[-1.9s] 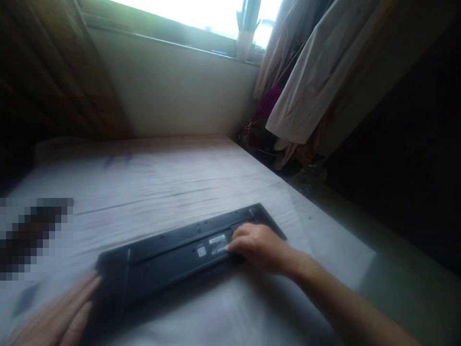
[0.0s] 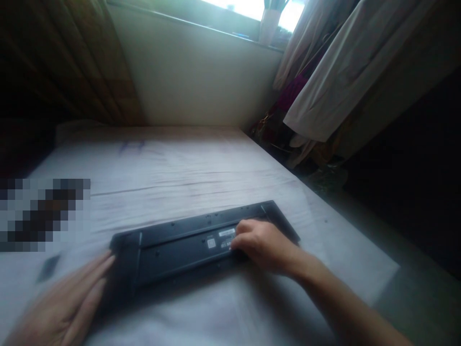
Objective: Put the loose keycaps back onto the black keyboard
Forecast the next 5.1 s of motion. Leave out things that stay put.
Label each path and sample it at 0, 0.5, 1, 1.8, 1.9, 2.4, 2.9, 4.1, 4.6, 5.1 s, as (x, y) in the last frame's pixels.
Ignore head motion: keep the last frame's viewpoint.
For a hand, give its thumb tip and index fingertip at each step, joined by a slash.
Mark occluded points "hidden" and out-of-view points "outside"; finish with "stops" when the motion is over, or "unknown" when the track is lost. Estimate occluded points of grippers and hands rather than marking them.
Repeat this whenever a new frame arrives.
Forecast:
small pink wipe: (233, 246) (233, 212) (257, 204) (220, 212) (216, 214) (210, 216) (207, 217) hidden (157, 233) (131, 241)
right hand: (236, 243)/(231, 250) (239, 215)/(231, 211) (257, 202)/(254, 203) (226, 214)/(217, 217) (224, 216)/(214, 218) (214, 218)/(209, 220) (212, 219)/(208, 224) (178, 229)/(174, 234) (163, 238)/(159, 243) (136, 244)/(133, 252)

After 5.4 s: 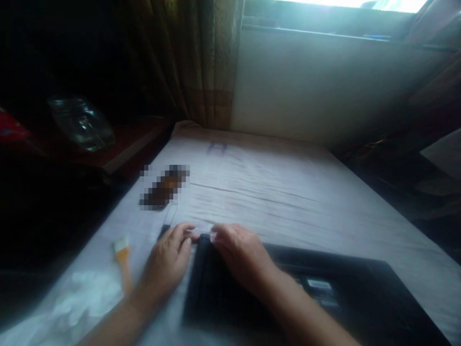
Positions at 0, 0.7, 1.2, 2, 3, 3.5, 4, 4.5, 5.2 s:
small pink wipe: (213, 235) (197, 262) (192, 292) (244, 295) (239, 298) (224, 294) (232, 295) (240, 290) (226, 273)
left hand: (186, 237)/(193, 229) (180, 242)/(194, 228) (197, 243)/(202, 237) (199, 243)/(205, 234) stops
right hand: (217, 239)/(211, 237) (207, 262)/(200, 270) (201, 304)/(195, 312) (258, 297)/(246, 304) (244, 331)/(229, 322) (243, 305)/(224, 297) (242, 294)/(235, 301) (248, 291)/(242, 298) (240, 283)/(226, 277)

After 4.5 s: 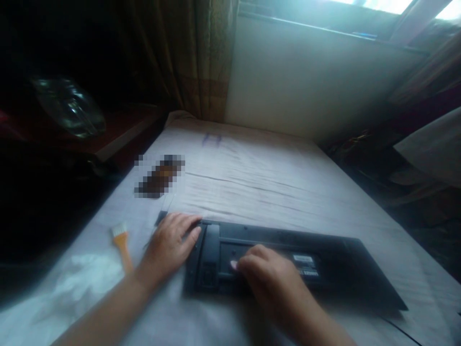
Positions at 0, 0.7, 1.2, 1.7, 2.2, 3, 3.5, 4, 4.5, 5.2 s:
small pink wipe: (234, 264) (222, 252) (233, 245) (269, 249) (290, 257) (241, 269) (308, 273) (356, 266) (356, 269) (294, 285)
left hand: (197, 228)/(201, 219) (197, 228)/(201, 219) (204, 235)/(201, 218) (204, 236)/(200, 218) (203, 235)/(199, 217) (204, 234)/(200, 217) (198, 232)/(195, 217) unknown
right hand: (242, 265)/(236, 271) (234, 260)/(222, 255) (246, 253)/(232, 248) (284, 258)/(267, 250) (308, 266)/(288, 257) (256, 275)/(244, 272) (326, 280)/(306, 274) (376, 278)/(353, 268) (371, 280)/(353, 273) (311, 299)/(294, 290)

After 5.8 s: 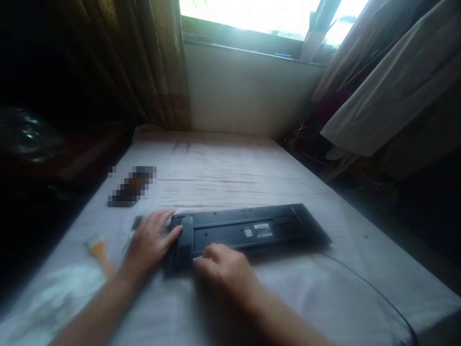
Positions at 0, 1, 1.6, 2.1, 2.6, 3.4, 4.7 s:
black keyboard: (244, 236) (244, 222) hidden hidden hidden (249, 200) (246, 200)
small pink wipe: (196, 260) (304, 215) (307, 180) (289, 180) (277, 179) (266, 184) (255, 184)
left hand: (178, 227)/(174, 212) (172, 238)/(183, 217) unknown
right hand: (205, 263)/(201, 267) (308, 217)/(302, 214) (312, 183)/(303, 179) (298, 185)/(286, 180) (287, 185)/(274, 181) (275, 191)/(265, 186) (261, 188)/(251, 191)

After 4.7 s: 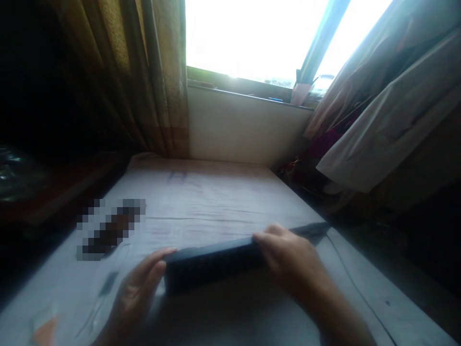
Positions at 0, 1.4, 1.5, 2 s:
black keyboard: (245, 258) (253, 256) stops
small pink wipe: (255, 236) hidden hidden (204, 257)
left hand: (164, 261)/(170, 253) (176, 270)/(179, 268) stops
right hand: (262, 244)/(251, 245) (242, 257)/(230, 255) (236, 262)/(222, 257) (219, 265)/(204, 260)

